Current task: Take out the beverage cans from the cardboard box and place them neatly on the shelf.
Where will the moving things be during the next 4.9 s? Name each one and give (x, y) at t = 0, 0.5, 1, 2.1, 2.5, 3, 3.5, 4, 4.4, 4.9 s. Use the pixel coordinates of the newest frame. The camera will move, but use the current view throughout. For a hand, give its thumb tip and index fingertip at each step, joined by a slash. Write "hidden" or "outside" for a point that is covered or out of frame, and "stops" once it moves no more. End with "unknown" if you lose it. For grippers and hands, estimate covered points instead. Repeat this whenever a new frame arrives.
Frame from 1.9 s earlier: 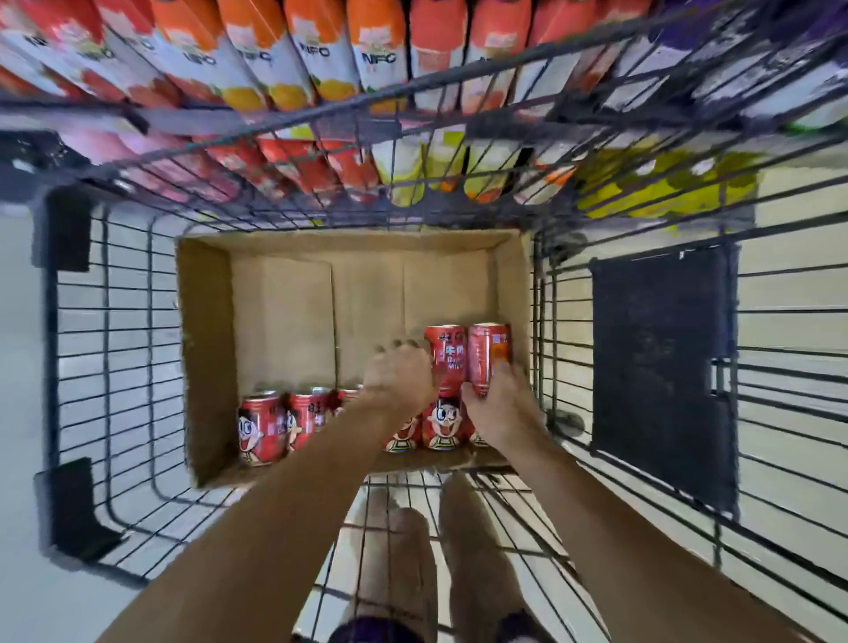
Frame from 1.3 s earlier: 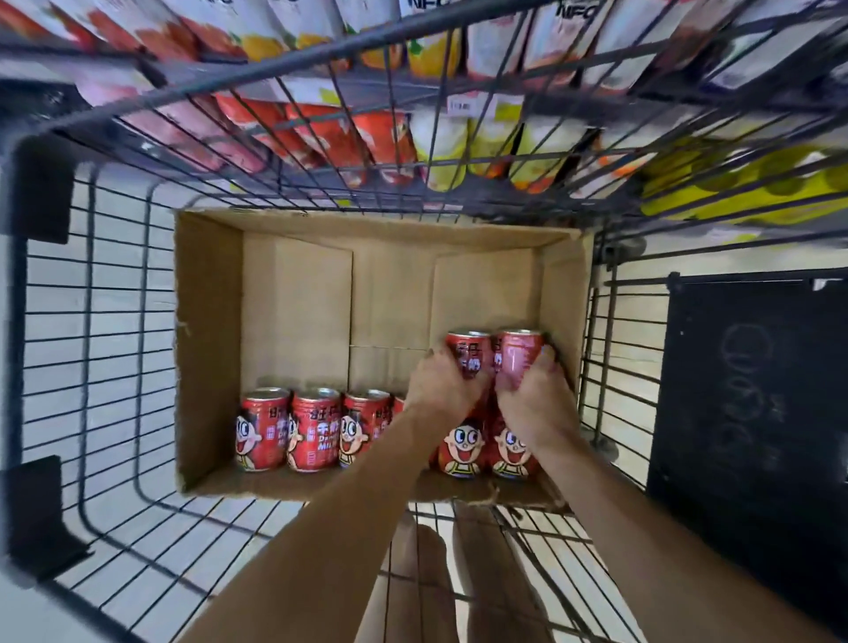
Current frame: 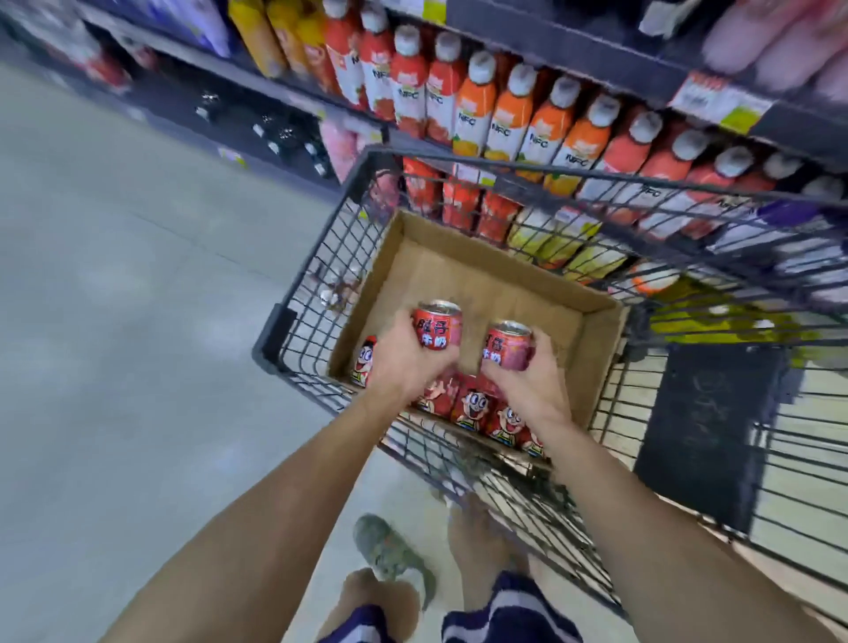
red milk can: (436, 331) (54, 345) hidden hidden hidden hidden outside outside outside outside
red milk can: (507, 353) (268, 307) hidden hidden outside outside outside outside outside outside
left hand: (457, 353)/(422, 319) (153, 344)/(75, 310) unknown
right hand: (484, 359)/(525, 327) (229, 334)/(289, 233) unknown

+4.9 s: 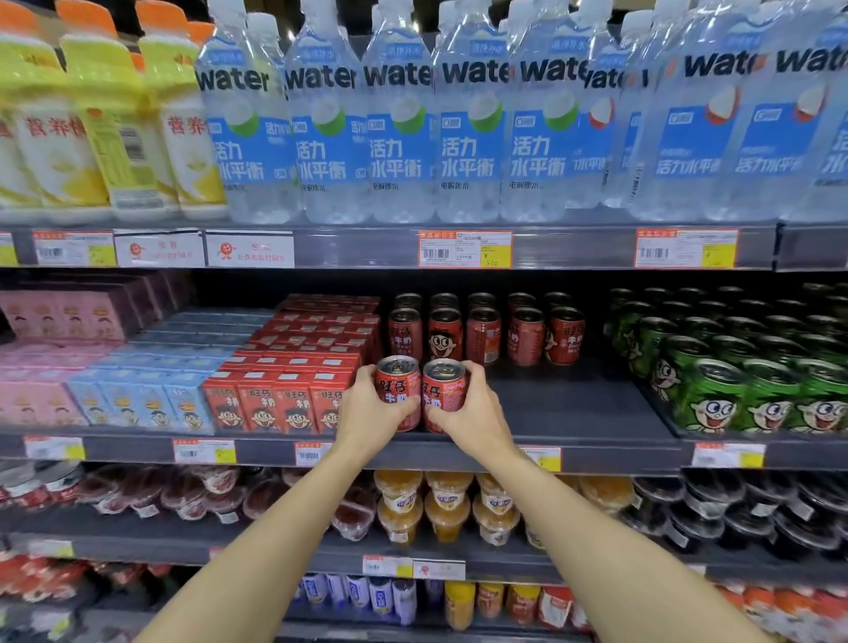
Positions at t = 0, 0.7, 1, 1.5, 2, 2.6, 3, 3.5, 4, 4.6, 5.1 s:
red milk can: (398, 391) (398, 394) (398, 391) (400, 364) (402, 350) stops
red milk can: (444, 394) (445, 395) (445, 394) (444, 395) (445, 394) (445, 393) (444, 392) (445, 393) (444, 392) (444, 359) (444, 352)
left hand: (418, 394)/(380, 365) (415, 405)/(374, 378) (411, 399)/(372, 369) (409, 375)/(373, 346) (412, 363)/(378, 338) (412, 362)/(375, 336) (414, 382)/(390, 368) (410, 418)/(399, 424) stops
right hand: (422, 408)/(454, 367) (427, 405)/(465, 365) (429, 405)/(463, 369) (430, 405)/(463, 369) (429, 403)/(464, 369) (429, 403)/(463, 369) (429, 404)/(463, 369) (429, 404)/(464, 370) (428, 402)/(461, 371) (432, 368)/(461, 343) (434, 359)/(460, 333)

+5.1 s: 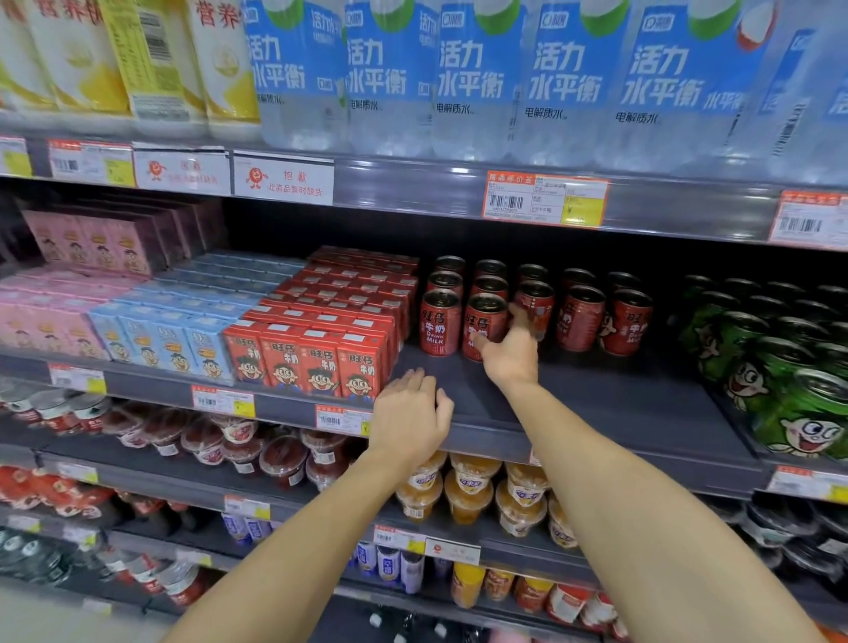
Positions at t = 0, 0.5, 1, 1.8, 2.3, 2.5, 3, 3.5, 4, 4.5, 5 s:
left hand: (436, 394)/(426, 404) (434, 393)/(426, 407) (445, 396)/(424, 410) (443, 468)/(434, 411) outside outside outside unknown
right hand: (474, 333)/(505, 307) (470, 345)/(495, 321) (467, 389)/(491, 391) (458, 462)/(486, 416) outside outside outside unknown

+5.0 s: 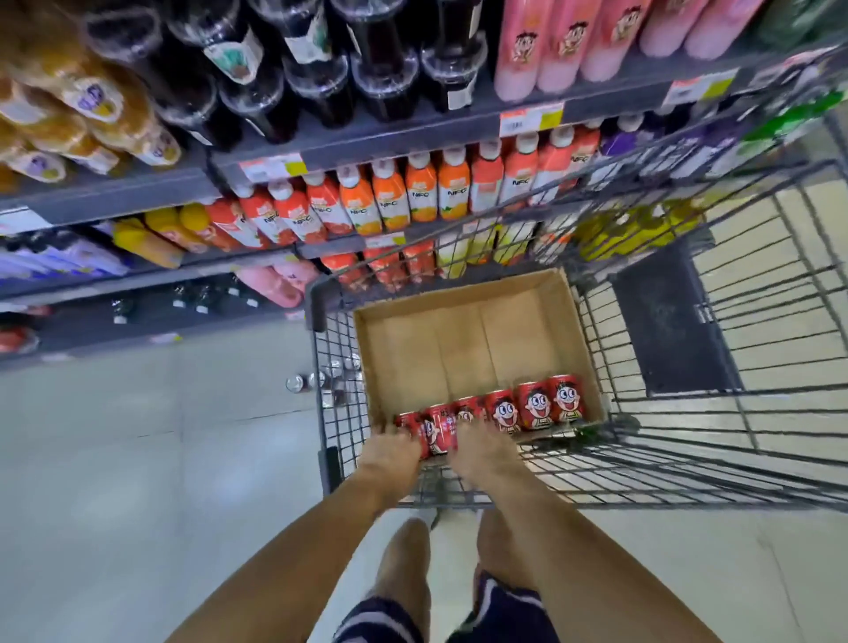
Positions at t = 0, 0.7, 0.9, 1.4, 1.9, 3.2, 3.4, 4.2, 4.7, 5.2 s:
red milk can: (409, 430) (409, 430) (403, 425) (408, 422) (396, 412) hidden hidden outside outside outside
red milk can: (440, 428) (440, 428) (433, 417) (438, 419) (439, 403) hidden hidden outside outside outside
left hand: (403, 461)/(406, 446) (419, 425)/(391, 425) (416, 425)/(387, 423) (427, 428)/(392, 422) (421, 411)/(377, 396) unknown
right hand: (450, 445)/(459, 437) (429, 423)/(445, 411) (418, 423)/(442, 408) (424, 419)/(445, 403) (420, 405)/(442, 382) unknown

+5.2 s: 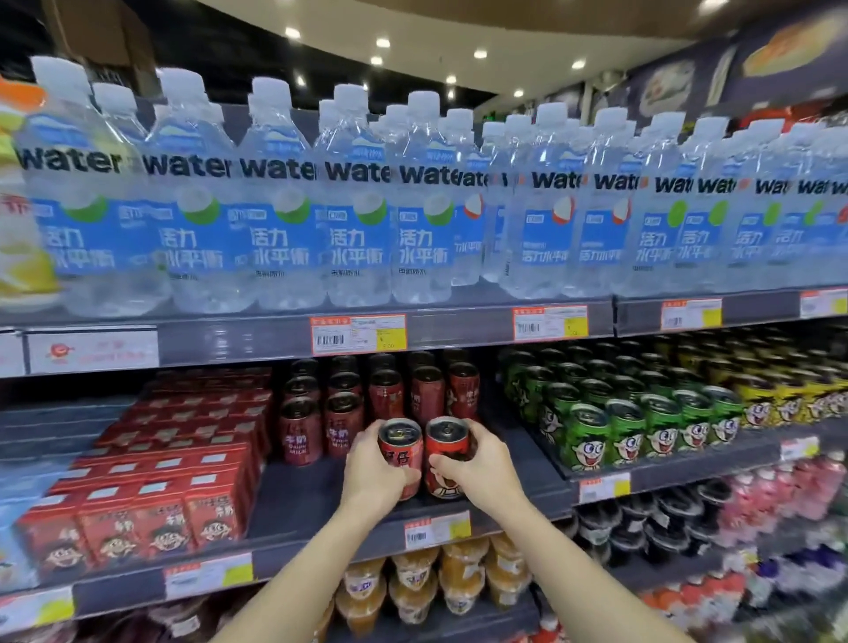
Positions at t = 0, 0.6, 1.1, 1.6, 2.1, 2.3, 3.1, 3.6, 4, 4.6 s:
red milk can: (400, 456) (406, 461) (402, 461) (404, 461) (394, 433) (395, 427) (391, 417) stops
left hand: (422, 475)/(406, 431) (421, 484)/(404, 430) (423, 478)/(379, 433) (415, 480)/(377, 450) (405, 454)/(372, 436) (406, 446)/(378, 438) (401, 439)/(369, 425) (407, 474)/(397, 473) (403, 498)/(394, 515) (403, 503)/(396, 514)
right hand: (430, 461)/(442, 430) (436, 474)/(452, 436) (434, 475)/(456, 434) (436, 474)/(459, 434) (437, 475)/(465, 430) (438, 473)/(466, 430) (438, 476)/(464, 431) (438, 476)/(463, 432) (436, 478)/(462, 433) (429, 457)/(460, 417)

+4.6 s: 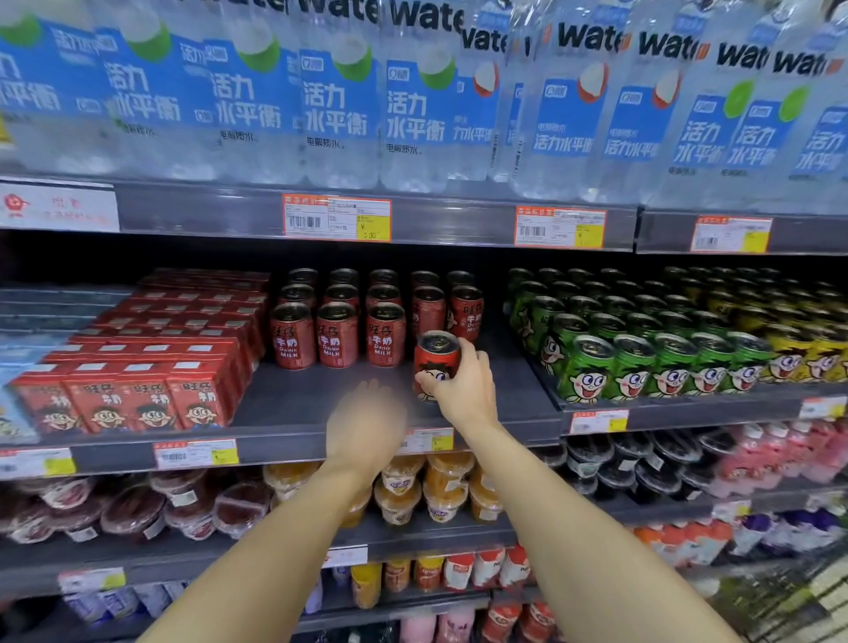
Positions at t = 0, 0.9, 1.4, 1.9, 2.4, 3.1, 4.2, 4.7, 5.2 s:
red milk can: (436, 365) (431, 334) (431, 331) (430, 333) (430, 333) (430, 333) (430, 333) hidden hidden
left hand: (388, 412)/(382, 423) (389, 407)/(385, 419) (389, 408)/(386, 424) (390, 410)/(383, 421) (406, 418)/(386, 397) (439, 603)/(423, 595) outside outside outside
right hand: (419, 372)/(456, 337) (419, 343)/(447, 320) (412, 352)/(445, 334) (415, 392)/(429, 397) (420, 418)/(431, 400) outside/(529, 633) outside outside outside

